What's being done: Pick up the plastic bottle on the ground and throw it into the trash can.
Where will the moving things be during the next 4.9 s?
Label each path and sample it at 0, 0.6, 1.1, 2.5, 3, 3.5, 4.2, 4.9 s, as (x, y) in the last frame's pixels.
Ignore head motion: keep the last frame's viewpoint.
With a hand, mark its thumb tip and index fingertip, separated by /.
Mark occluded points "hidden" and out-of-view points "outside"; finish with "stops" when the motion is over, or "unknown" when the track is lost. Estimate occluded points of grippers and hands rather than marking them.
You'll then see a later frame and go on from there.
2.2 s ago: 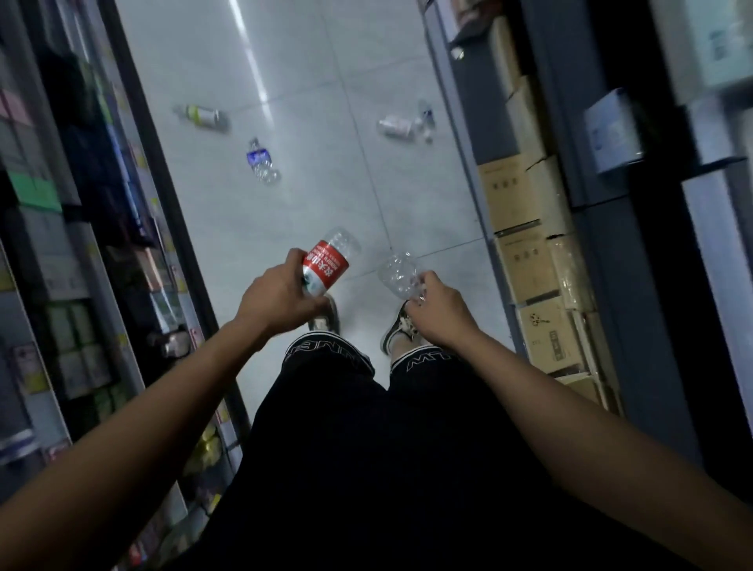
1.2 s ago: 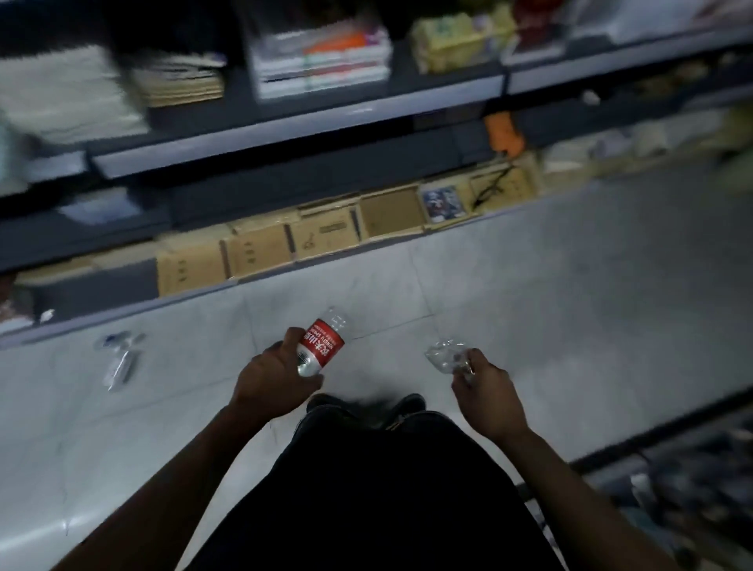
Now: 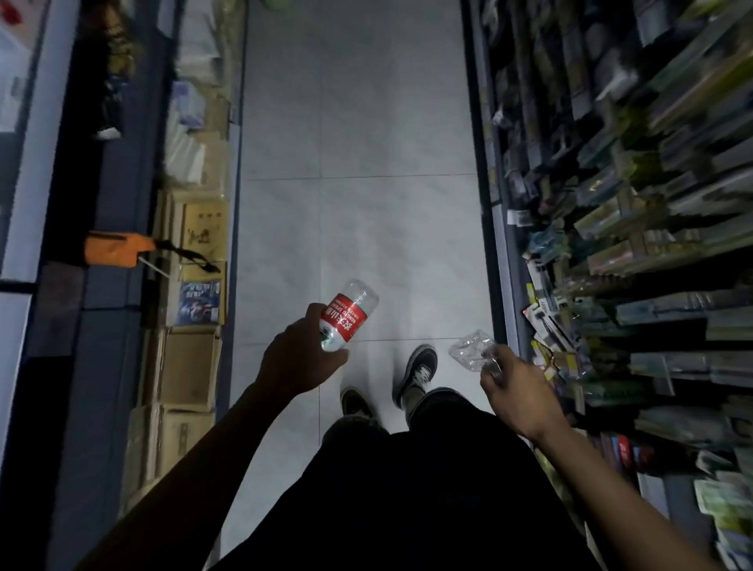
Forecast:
red-label plastic bottle: (342, 319) (331, 225) (288, 50) outside outside outside outside outside
crumpled clear plastic bottle: (476, 354) (452, 184) (412, 47) outside outside outside outside outside
left hand: (352, 356)/(328, 312) (347, 251)/(318, 229) (304, 76)/(280, 59) outside outside outside outside outside
right hand: (486, 372)/(487, 355) (462, 193)/(459, 187) (420, 49)/(420, 46) outside outside outside outside outside

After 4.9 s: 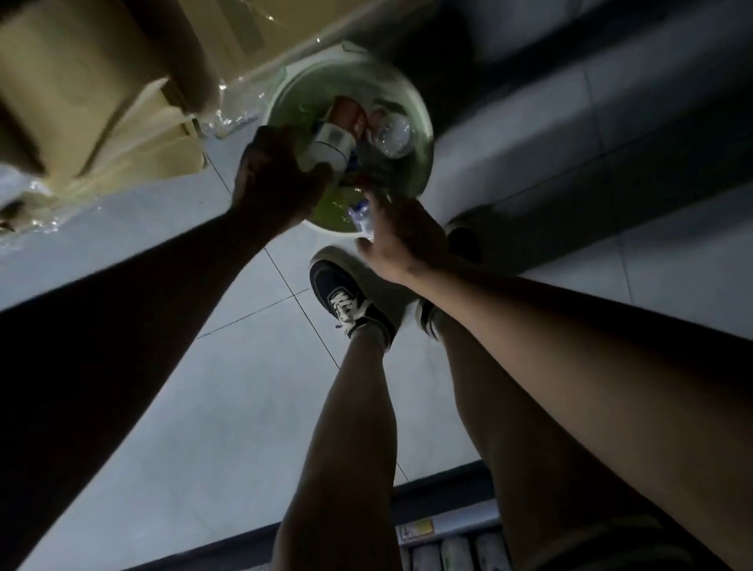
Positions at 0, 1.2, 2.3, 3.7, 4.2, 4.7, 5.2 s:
left hand: (328, 169)/(296, 137) outside outside outside outside outside outside

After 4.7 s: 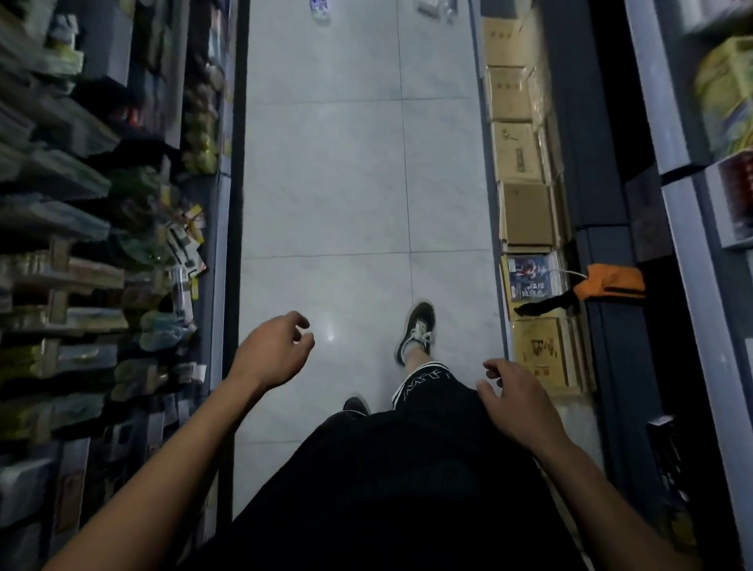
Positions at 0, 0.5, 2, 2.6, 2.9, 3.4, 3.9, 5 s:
white-label bottle with red characters: (428, 6) (428, 6) (428, 6) (428, 6) (428, 6) (428, 6) (431, 6) outside
small crushed bottle with dark blue label: (451, 9) (451, 9) (451, 9) (451, 9) (451, 9) (451, 9) (449, 4) outside
left hand: (308, 334)/(306, 324) (328, 211)/(323, 216) outside outside outside outside (425, 7)/outside outside
right hand: (481, 382)/(485, 365) (479, 149)/(479, 145) outside outside outside outside outside outside

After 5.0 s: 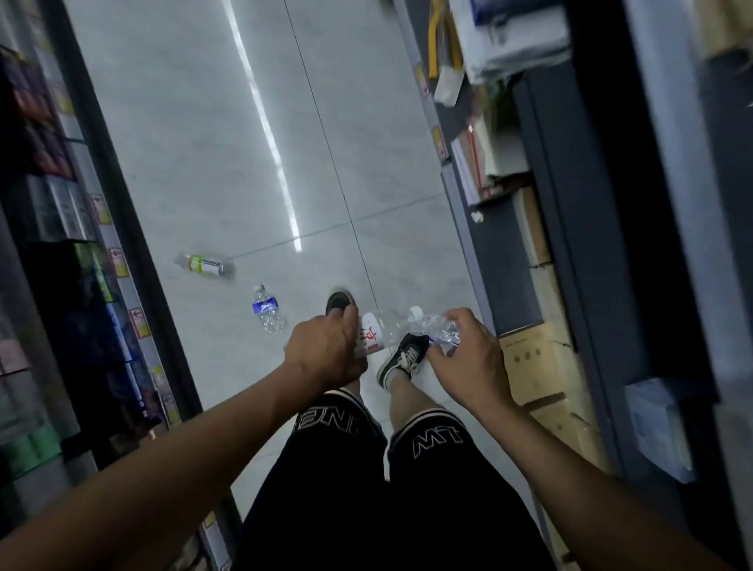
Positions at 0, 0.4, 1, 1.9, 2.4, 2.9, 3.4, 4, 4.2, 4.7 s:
white-label bottle with red characters: (374, 331) (349, 345) (432, 456) outside outside outside outside outside outside outside
small crushed bottle with dark blue label: (442, 333) (490, 391) outside outside outside outside outside outside outside outside
left hand: (366, 357)/(350, 321) (350, 378)/(317, 338) (397, 469)/(420, 415) outside outside outside outside outside outside outside
right hand: (432, 348)/(443, 321) (486, 416)/(505, 386) outside outside outside outside outside outside outside outside

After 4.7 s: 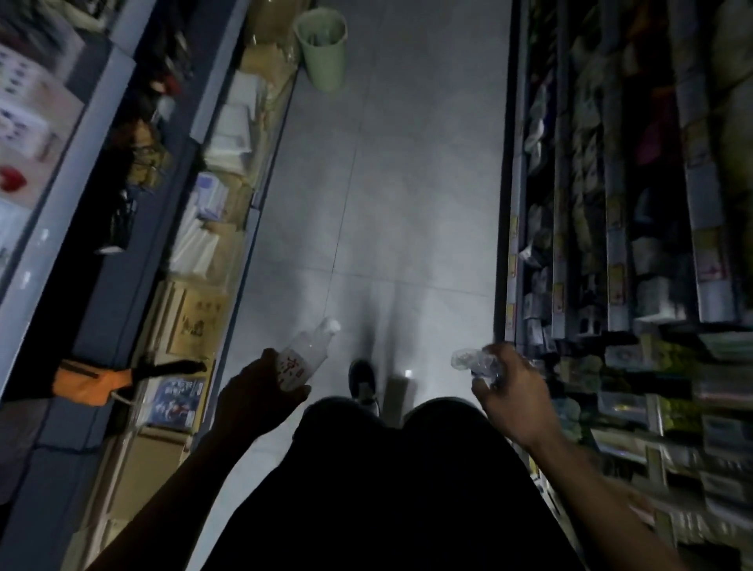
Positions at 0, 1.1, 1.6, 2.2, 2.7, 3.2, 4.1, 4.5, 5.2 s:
white-label bottle with red characters: (300, 359) (354, 100) outside outside outside outside (311, 49) stops
small crushed bottle with dark blue label: (478, 364) (500, 11) outside outside outside outside (330, 9) (330, 9) hidden
left hand: (316, 379)/(283, 359) (377, 80)/(349, 76) outside outside outside outside (321, 0)/(309, 7) outside outside
right hand: (479, 377)/(486, 349) (499, 34)/(504, 12) outside outside outside outside outside/(352, 1) outside outside

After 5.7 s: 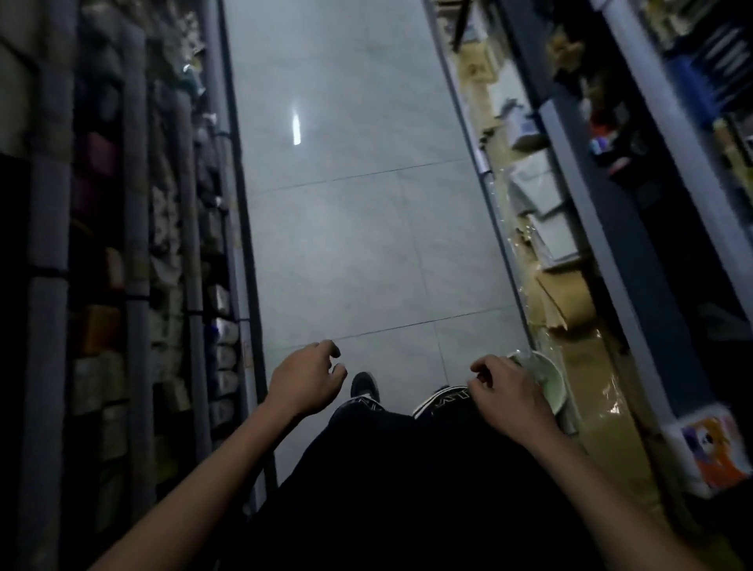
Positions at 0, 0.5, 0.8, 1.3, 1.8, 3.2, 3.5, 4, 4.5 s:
left hand: (342, 360)/(337, 351) (359, 341)/(349, 335) (358, 326)/(350, 324) (311, 211)/(306, 216) (325, 42)/(320, 50) outside outside outside outside
right hand: (472, 378)/(472, 370) (479, 322)/(478, 317) (466, 259)/(463, 259) (425, 140)/(425, 144) (456, 73)/(455, 79) outside outside outside outside

